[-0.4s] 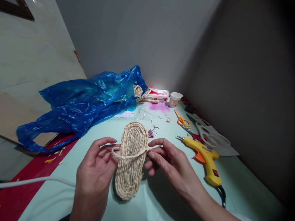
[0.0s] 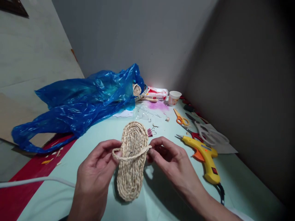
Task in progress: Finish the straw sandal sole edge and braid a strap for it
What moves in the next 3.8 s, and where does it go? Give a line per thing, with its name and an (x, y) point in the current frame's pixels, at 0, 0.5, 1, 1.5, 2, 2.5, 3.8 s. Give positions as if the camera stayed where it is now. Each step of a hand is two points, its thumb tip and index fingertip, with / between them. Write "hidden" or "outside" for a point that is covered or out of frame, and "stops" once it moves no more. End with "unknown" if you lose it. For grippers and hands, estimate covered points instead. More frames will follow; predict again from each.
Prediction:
braided straw strap: (129, 158) (130, 160) (139, 143) (135, 144) (137, 140) (138, 149) (140, 153)
left hand: (125, 151)/(118, 144) (123, 148)/(117, 143) (124, 148)/(118, 143) (126, 148)/(120, 144) (129, 149)/(122, 145) (131, 149)/(125, 144) (134, 152)/(128, 144)
right hand: (149, 149)/(150, 152) (153, 156)/(152, 160) (154, 166)/(153, 163) (148, 150)/(151, 150) (149, 151)/(151, 153) (146, 156)/(152, 150) (149, 156)/(152, 146)

